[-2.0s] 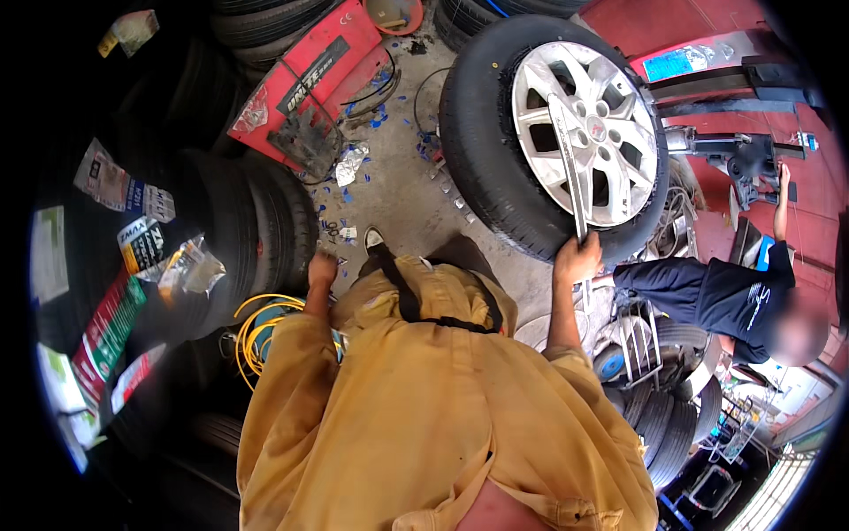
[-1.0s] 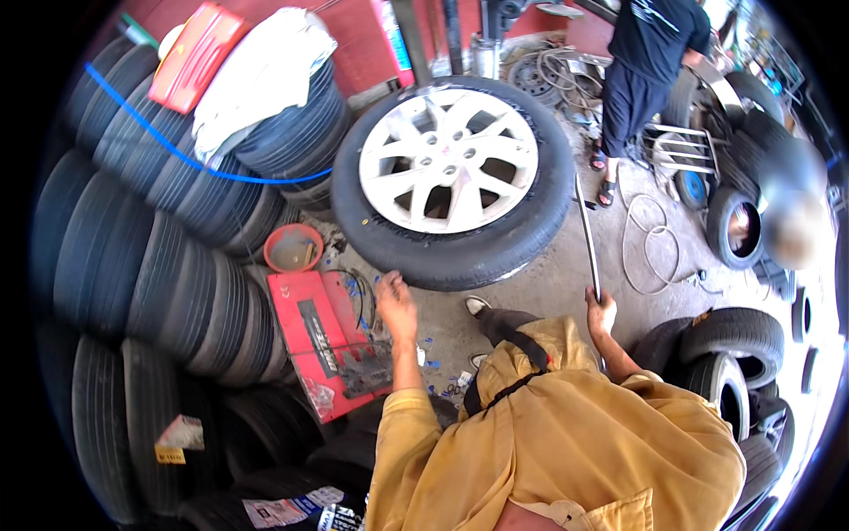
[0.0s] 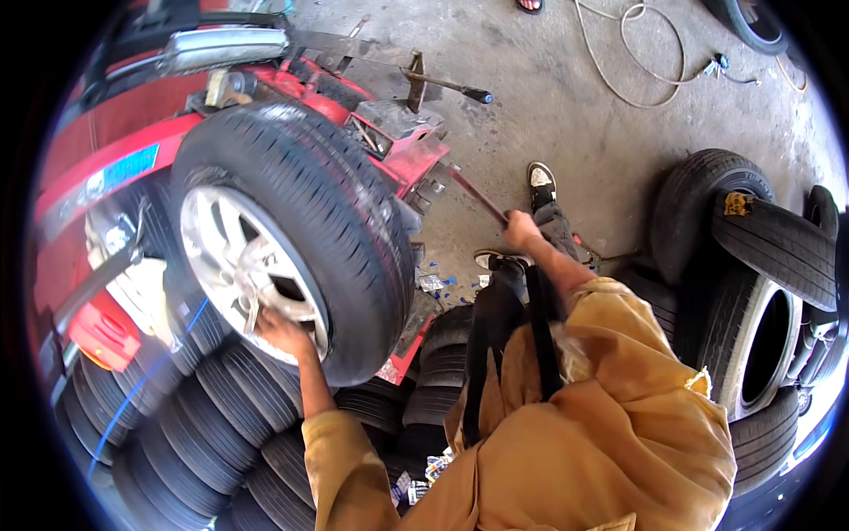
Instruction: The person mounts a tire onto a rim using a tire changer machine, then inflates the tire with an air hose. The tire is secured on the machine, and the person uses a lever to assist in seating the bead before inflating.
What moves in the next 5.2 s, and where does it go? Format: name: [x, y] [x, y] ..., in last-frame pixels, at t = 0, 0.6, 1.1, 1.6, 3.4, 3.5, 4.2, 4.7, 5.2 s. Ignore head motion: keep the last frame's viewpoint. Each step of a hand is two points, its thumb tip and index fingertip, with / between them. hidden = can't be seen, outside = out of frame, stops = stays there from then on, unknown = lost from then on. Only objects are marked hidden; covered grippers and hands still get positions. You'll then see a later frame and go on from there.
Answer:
metal tire lever: [479, 198] [431, 152] [444, 148] hidden hidden hidden hidden hidden hidden
tire inflator gauge with air hose: [719, 62] [719, 62] [719, 62] [719, 62] [566, 94] [556, 108] [451, 362] [361, 298] [348, 292]
left hand: [267, 308]/[261, 303] [264, 312]/[252, 307] [378, 205]/[357, 192] [548, 122]/[531, 111] [752, 120]/[707, 15] [711, 179]/[654, 45] [220, 348]/[228, 332] [199, 249]/[209, 261] [206, 236]/[212, 243]
right hand: [504, 226]/[506, 222] [430, 180]/[429, 185] [524, 156]/[519, 157] [692, 109]/[687, 111] [647, 175]/[653, 158] [640, 187]/[647, 170] [431, 438]/[397, 423] [331, 353]/[312, 332] [314, 334]/[309, 312]

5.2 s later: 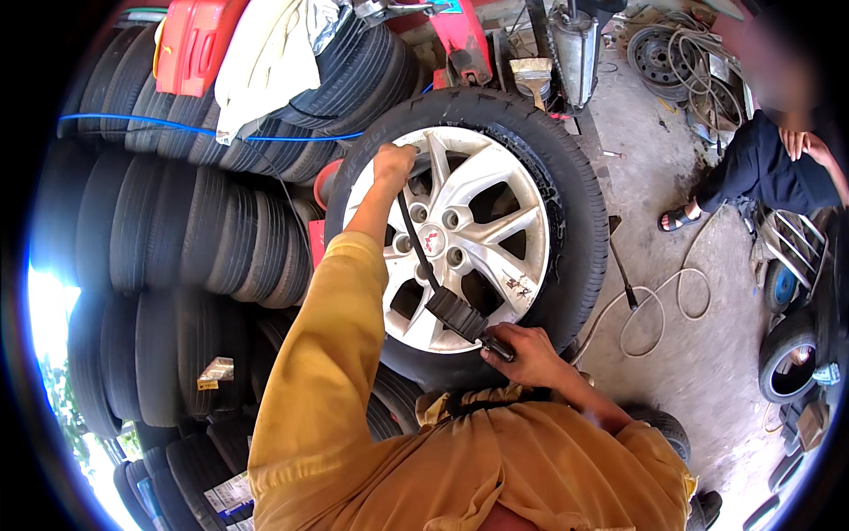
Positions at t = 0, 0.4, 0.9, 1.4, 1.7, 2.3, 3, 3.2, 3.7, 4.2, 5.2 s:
black tire on silver alloy rim: [458, 239] [458, 239] [458, 239] [458, 239] [466, 238] [467, 239] [468, 240] [463, 242] [465, 232] [456, 265] [447, 270]
tire inflator gauge with air hose: [456, 313] [464, 324] [459, 298] [484, 298] [512, 275] [489, 272] [471, 281] [468, 286] [513, 267] [507, 251] [522, 232]
left hand: [411, 153]/[402, 159] [411, 155]/[412, 167] [415, 161]/[415, 173] [425, 136]/[423, 136] [440, 85]/[434, 87] [439, 80]/[432, 81] [440, 79]/[438, 78] [444, 79]/[444, 78] [338, 197]/[344, 195] [391, 352]/[398, 343] [413, 334]/[404, 346]
right hand: [488, 356]/[489, 336] [480, 359]/[481, 335] [473, 335]/[482, 326] [481, 320]/[496, 312] [481, 319]/[501, 314] [475, 318]/[495, 310] [475, 321]/[490, 311] [476, 327]/[487, 313] [511, 326]/[526, 311] [533, 268]/[549, 262] [554, 265]/[562, 246]

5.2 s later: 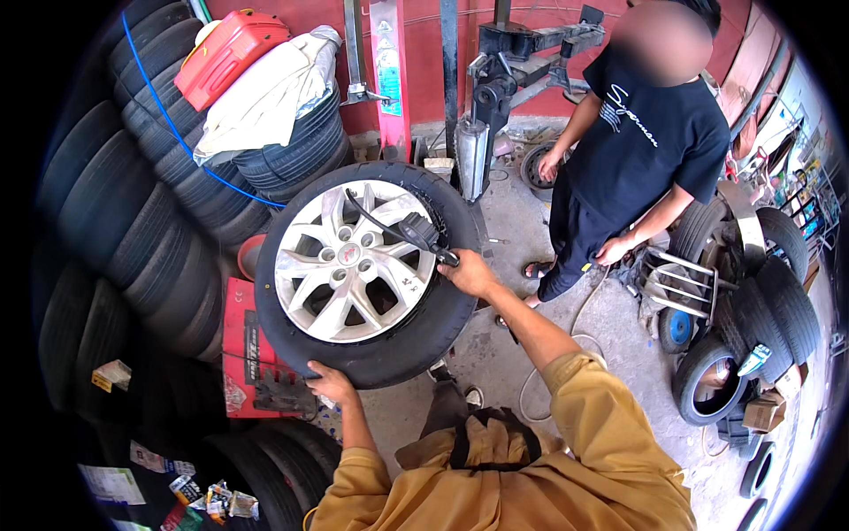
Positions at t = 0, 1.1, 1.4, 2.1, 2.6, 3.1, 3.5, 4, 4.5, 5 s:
tire inflator gauge with air hose: [419, 231] [450, 276] [444, 295] [420, 335] [435, 349] [449, 370] [457, 381] [475, 375] [456, 364] [434, 363]
left hand: [316, 360]/[306, 376] [265, 313]/[264, 325] [260, 342]/[259, 340] [336, 403]/[351, 406] [365, 399]/[380, 399] [359, 416]/[378, 416] [365, 400]/[390, 394] [385, 376]/[391, 359] [380, 380]/[385, 362] [364, 372]/[377, 356]
right hand: [442, 267]/[448, 259] [463, 315]/[469, 306] [449, 335]/[453, 326] [441, 370]/[445, 357] [456, 384]/[460, 366] [471, 398]/[472, 385] [478, 407]/[479, 394] [489, 398]/[490, 389] [475, 382]/[476, 370] [457, 383]/[458, 375]

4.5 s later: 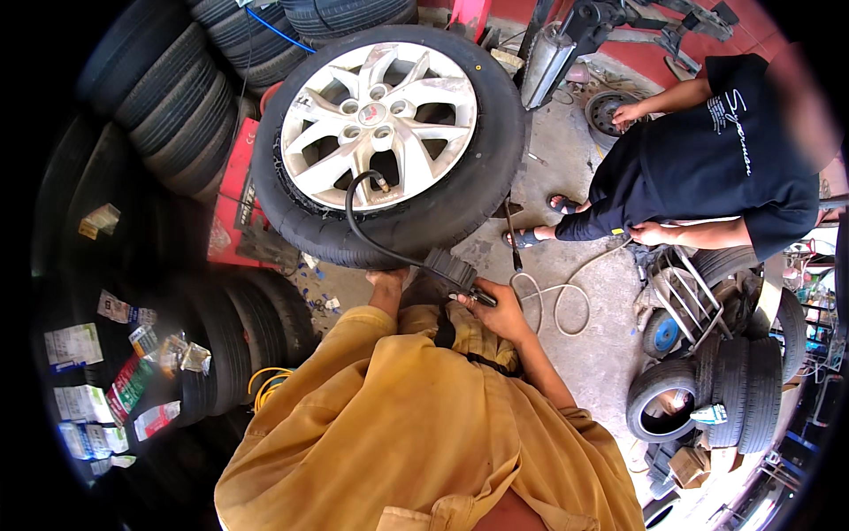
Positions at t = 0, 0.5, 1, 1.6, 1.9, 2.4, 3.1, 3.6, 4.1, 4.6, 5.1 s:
black tire on silver alloy rim: [385, 138] [400, 137] [408, 135] [390, 121] [381, 128] [383, 130] [381, 126] [368, 124] [368, 126] [397, 145] hidden
tire inflator gauge with air hose: [450, 269] [427, 259] [427, 257] [521, 203] [538, 210] [532, 203] [537, 210] [530, 249] [515, 260] [488, 250] [473, 246]
left hand: [368, 256]/[380, 238] [354, 243]/[373, 230] [339, 245]/[359, 237] [362, 255]/[383, 253] [288, 248]/[305, 244] [264, 180]/[282, 177] [264, 186]/[284, 182] [271, 169]/[289, 166] [272, 168]/[289, 166] [287, 96]/[298, 102] unknown
right hand: [462, 296]/[468, 283] [443, 290]/[448, 280] [441, 286]/[447, 273] [495, 225]/[494, 227] [504, 228]/[505, 233] [501, 224]/[500, 232] [501, 231]/[502, 238] [484, 260]/[488, 262] [469, 267]/[466, 276] [452, 257]/[449, 266] [438, 251]/[433, 262]

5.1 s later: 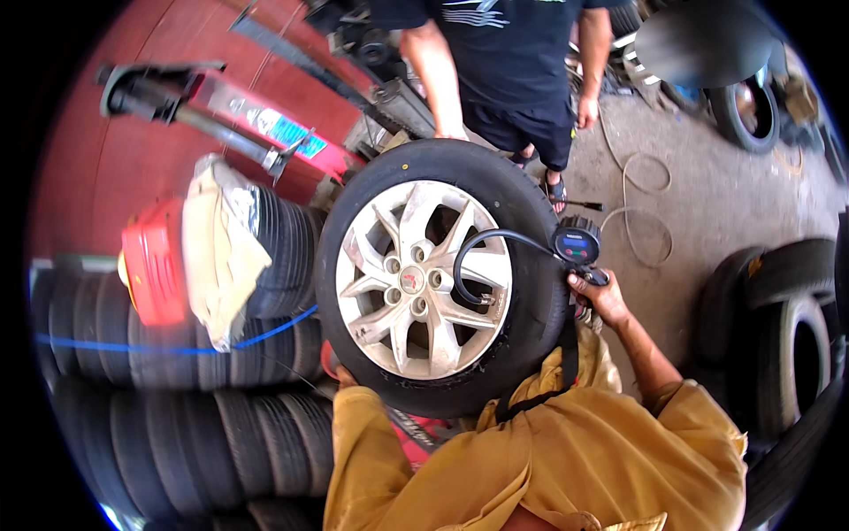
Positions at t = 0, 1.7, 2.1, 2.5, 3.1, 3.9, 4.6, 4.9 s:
tire inflator gauge with air hose: [576, 243] [579, 232] [573, 237] [553, 223] [511, 236] [549, 238] [539, 183] [524, 182]
right hand: [568, 278]/[575, 287] [571, 271]/[579, 279] [569, 272]/[576, 280] [561, 264]/[565, 265] [546, 264]/[539, 253] [559, 262]/[555, 266] [558, 206]/[556, 214] [548, 205]/[552, 217]

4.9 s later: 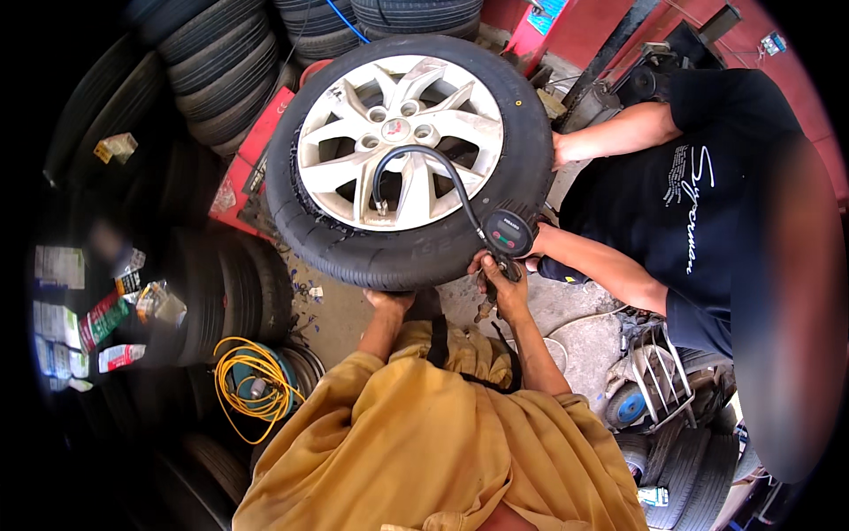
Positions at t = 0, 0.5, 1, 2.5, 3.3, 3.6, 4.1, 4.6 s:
left hand: [367, 273]/[390, 253] [421, 275]/[396, 258] unknown
right hand: [487, 256]/[477, 262] [501, 252]/[491, 260] [494, 250]/[492, 261] [487, 249]/[485, 262] [491, 254]/[492, 266] [491, 260]/[487, 266] [489, 252]/[492, 258] [478, 261]/[500, 254]

